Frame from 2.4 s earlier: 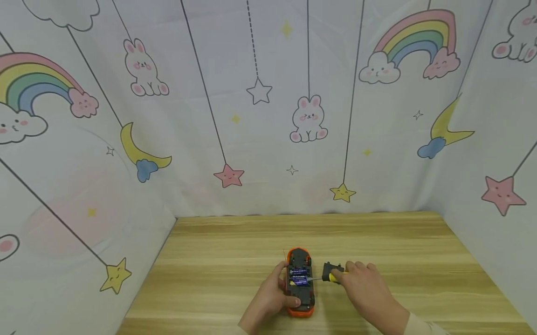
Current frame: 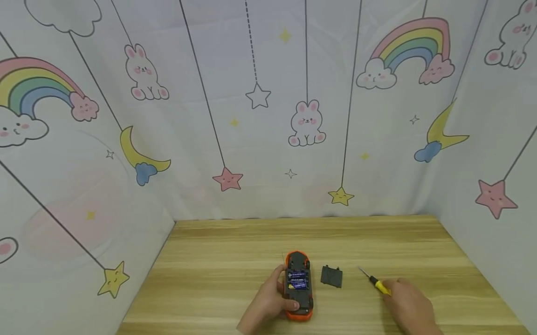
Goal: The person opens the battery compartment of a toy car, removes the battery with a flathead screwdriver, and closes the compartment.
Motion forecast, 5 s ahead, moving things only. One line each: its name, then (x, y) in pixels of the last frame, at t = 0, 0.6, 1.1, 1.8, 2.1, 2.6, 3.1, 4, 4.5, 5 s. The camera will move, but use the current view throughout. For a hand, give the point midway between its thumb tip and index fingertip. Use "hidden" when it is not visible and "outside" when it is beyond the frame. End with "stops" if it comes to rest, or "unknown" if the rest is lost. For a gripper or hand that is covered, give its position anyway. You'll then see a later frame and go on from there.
right hand: (376, 287) (376, 290) (373, 289) (316, 284) (302, 282) (302, 282) (305, 280) (311, 274) (313, 262) (313, 264)

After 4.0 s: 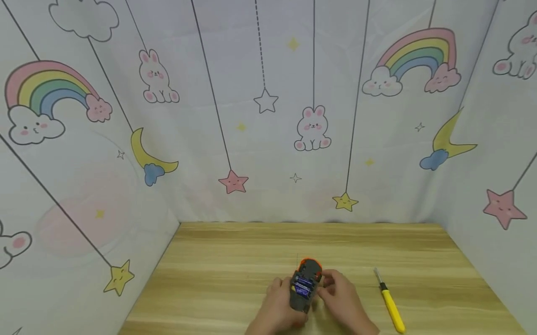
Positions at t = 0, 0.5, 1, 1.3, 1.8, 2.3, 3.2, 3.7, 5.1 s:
right hand: (314, 278) (316, 267) (316, 269) (318, 271) (318, 275) (307, 280) (305, 286) stops

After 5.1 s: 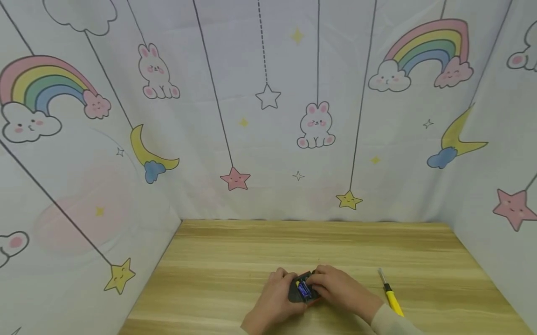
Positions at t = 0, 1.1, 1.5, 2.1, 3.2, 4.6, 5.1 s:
blue AA battery: (309, 286) (315, 285) (322, 279) (350, 279) (367, 289) stops
right hand: (303, 285) (309, 284) (316, 279) (343, 279) (361, 291) stops

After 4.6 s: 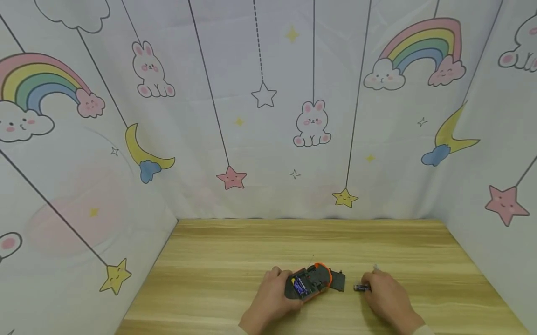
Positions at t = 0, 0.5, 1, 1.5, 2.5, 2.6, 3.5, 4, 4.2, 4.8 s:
blue AA battery: (300, 285) (300, 285) (300, 285) (300, 285) (301, 287) (301, 287) (300, 284) (302, 285) (305, 284) (315, 284)
right hand: (358, 286) (356, 285) (330, 281) (303, 285) (296, 290) (296, 290) (295, 286) (295, 290) (300, 288) (306, 284)

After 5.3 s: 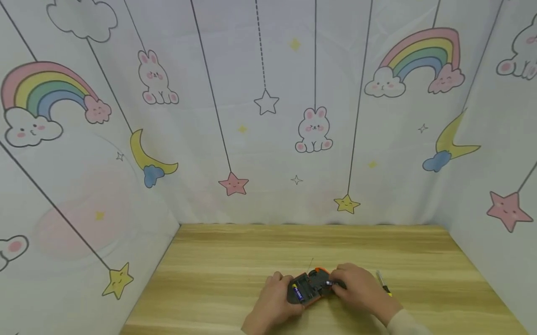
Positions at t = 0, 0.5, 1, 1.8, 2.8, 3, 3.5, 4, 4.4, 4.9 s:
blue AA battery: (334, 283) (357, 278) (361, 282) stops
right hand: (325, 282) (349, 278) (354, 283) (354, 284) (304, 283) (297, 285) (293, 293) (291, 293) (290, 295) (296, 280)

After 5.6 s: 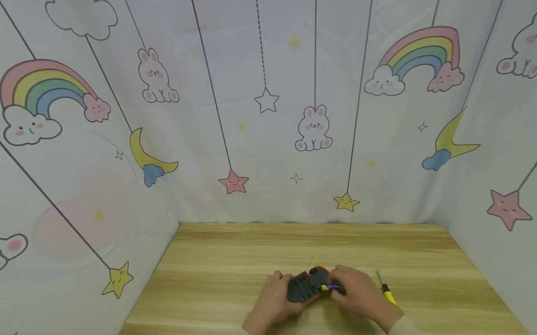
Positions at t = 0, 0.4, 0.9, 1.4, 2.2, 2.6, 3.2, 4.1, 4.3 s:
blue and yellow AA battery: (330, 288) (343, 289) (362, 296) (365, 302) (365, 304) (366, 307) (369, 313) stops
right hand: (324, 286) (337, 287) (355, 298) (360, 303) (359, 304) (342, 287) (315, 282) (309, 280) (310, 281)

